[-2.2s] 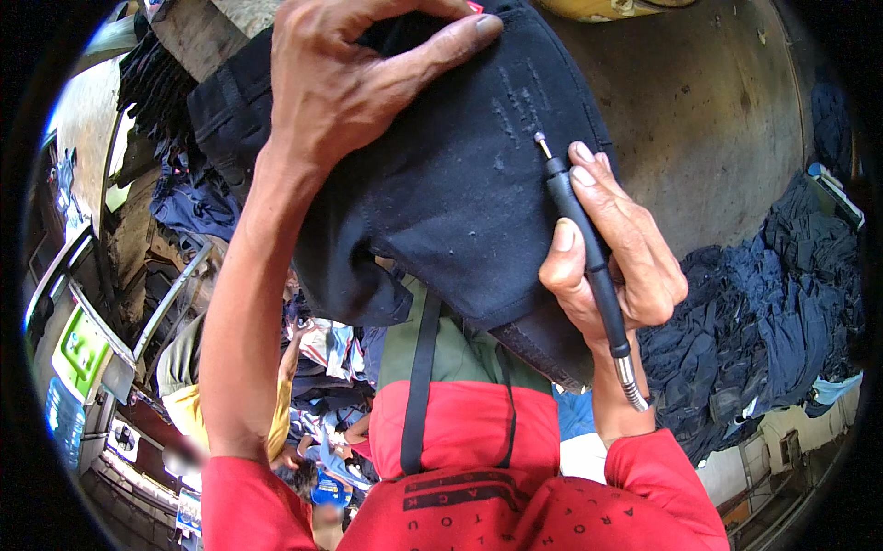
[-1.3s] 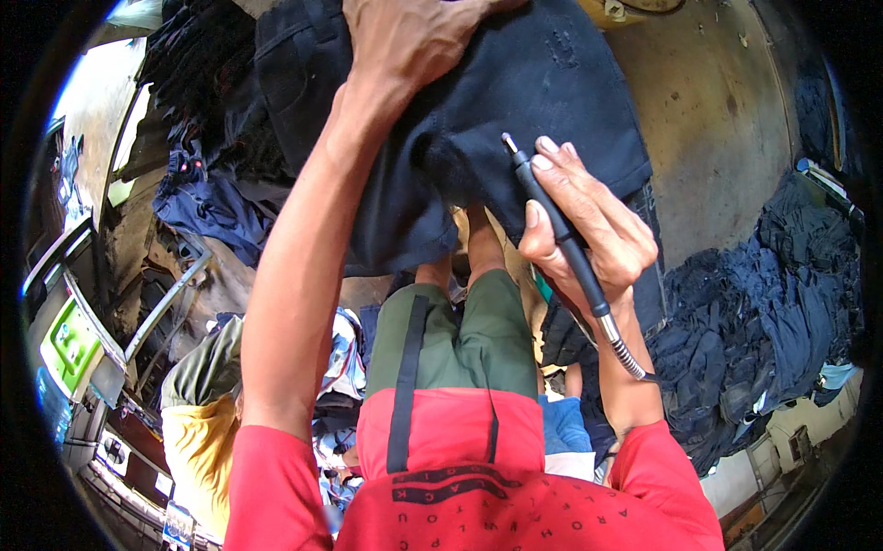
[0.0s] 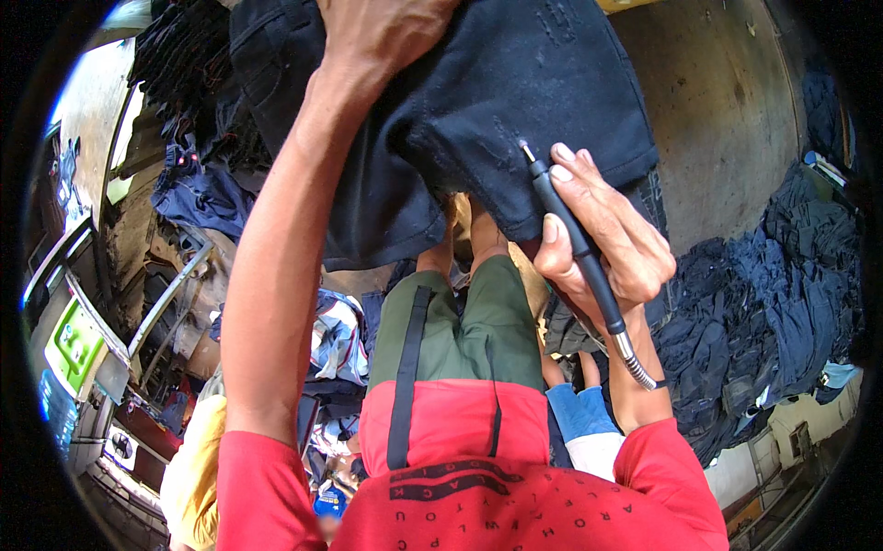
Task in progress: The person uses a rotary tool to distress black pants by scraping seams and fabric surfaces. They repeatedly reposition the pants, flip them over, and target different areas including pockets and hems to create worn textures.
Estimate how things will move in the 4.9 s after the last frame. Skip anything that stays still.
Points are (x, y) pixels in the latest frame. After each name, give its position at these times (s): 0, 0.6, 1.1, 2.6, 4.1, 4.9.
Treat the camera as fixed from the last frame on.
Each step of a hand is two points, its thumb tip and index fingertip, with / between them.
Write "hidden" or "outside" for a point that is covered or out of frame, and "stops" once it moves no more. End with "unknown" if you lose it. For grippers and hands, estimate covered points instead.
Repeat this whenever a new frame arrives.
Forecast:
black denim shorts: hidden (453, 87) (422, 83) (437, 103) (442, 89) (436, 90)
black rotary tool: (577, 245) (658, 266) (613, 288) (580, 302) (602, 297) (593, 296)
right hand: (560, 206)/(562, 164) (637, 251)/(649, 201) (604, 254)/(618, 221) (575, 274)/(579, 239) (601, 271)/(604, 232) (584, 267)/(589, 237)

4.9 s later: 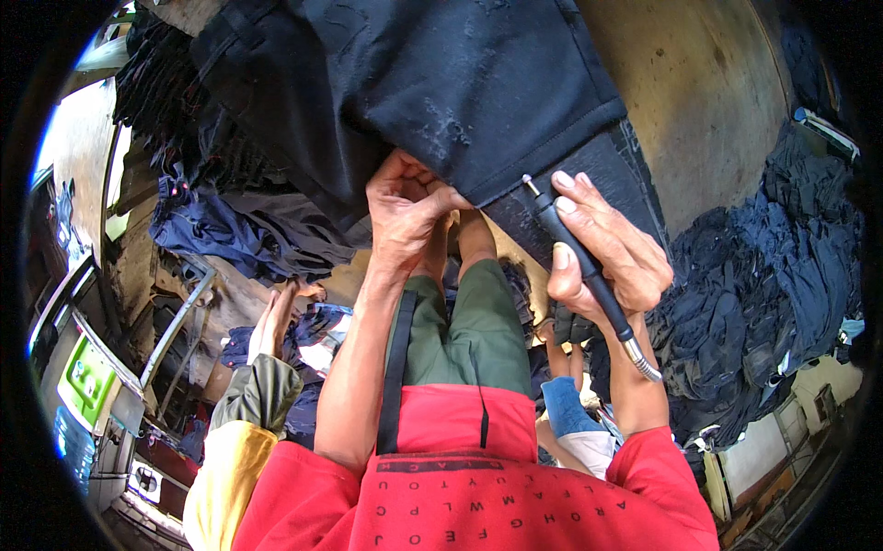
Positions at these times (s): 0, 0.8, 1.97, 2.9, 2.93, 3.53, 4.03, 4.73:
black denim shorts: (393, 80) (397, 81) (391, 86) (405, 100) (405, 99) (399, 90) (403, 62) (464, 44)
black rotary tool: (579, 262) (606, 247) (611, 241) (574, 282) (573, 281) (597, 253) (692, 218) (628, 128)
left hand: (465, 193)/(441, 160) (466, 195)/(440, 156) (465, 194)/(439, 155) (476, 203)/(452, 165) (476, 203)/(451, 165) (472, 191)/(446, 151) (304, 100)/(204, 71) outside
right hand: (566, 233)/(564, 197) (596, 216)/(601, 172) (599, 208)/(606, 168) (562, 252)/(561, 216) (563, 252)/(563, 212) (591, 224)/(597, 180) (657, 148)/(679, 136) (582, 93)/(603, 77)

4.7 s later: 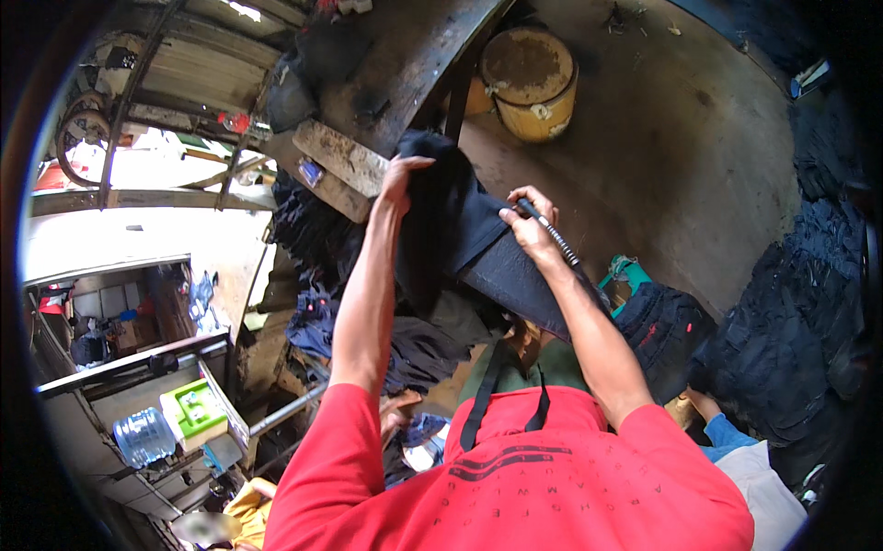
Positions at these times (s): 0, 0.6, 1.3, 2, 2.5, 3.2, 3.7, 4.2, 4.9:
black denim shorts: (444, 214) (606, 313) (542, 256) (468, 217) (454, 219) stops
black rotary tool: (538, 220) (699, 320) (610, 324) (529, 266) (487, 267) (463, 272) (464, 269) (466, 265) (471, 261)
left hand: (430, 166)/(431, 158) (545, 286)/(529, 271) (501, 204)/(494, 207) (466, 251)/(442, 232) (454, 257)/(427, 224) (445, 261)/(424, 222) (449, 262)/(426, 223) stops
right hand: (504, 215)/(512, 201) (674, 298)/(685, 288) (584, 308)/(593, 293) (509, 247)/(515, 230) (473, 253)/(467, 238) (455, 265)/(448, 251) (460, 263)/(451, 246) (462, 258)/(453, 243) (465, 253)/(459, 238)

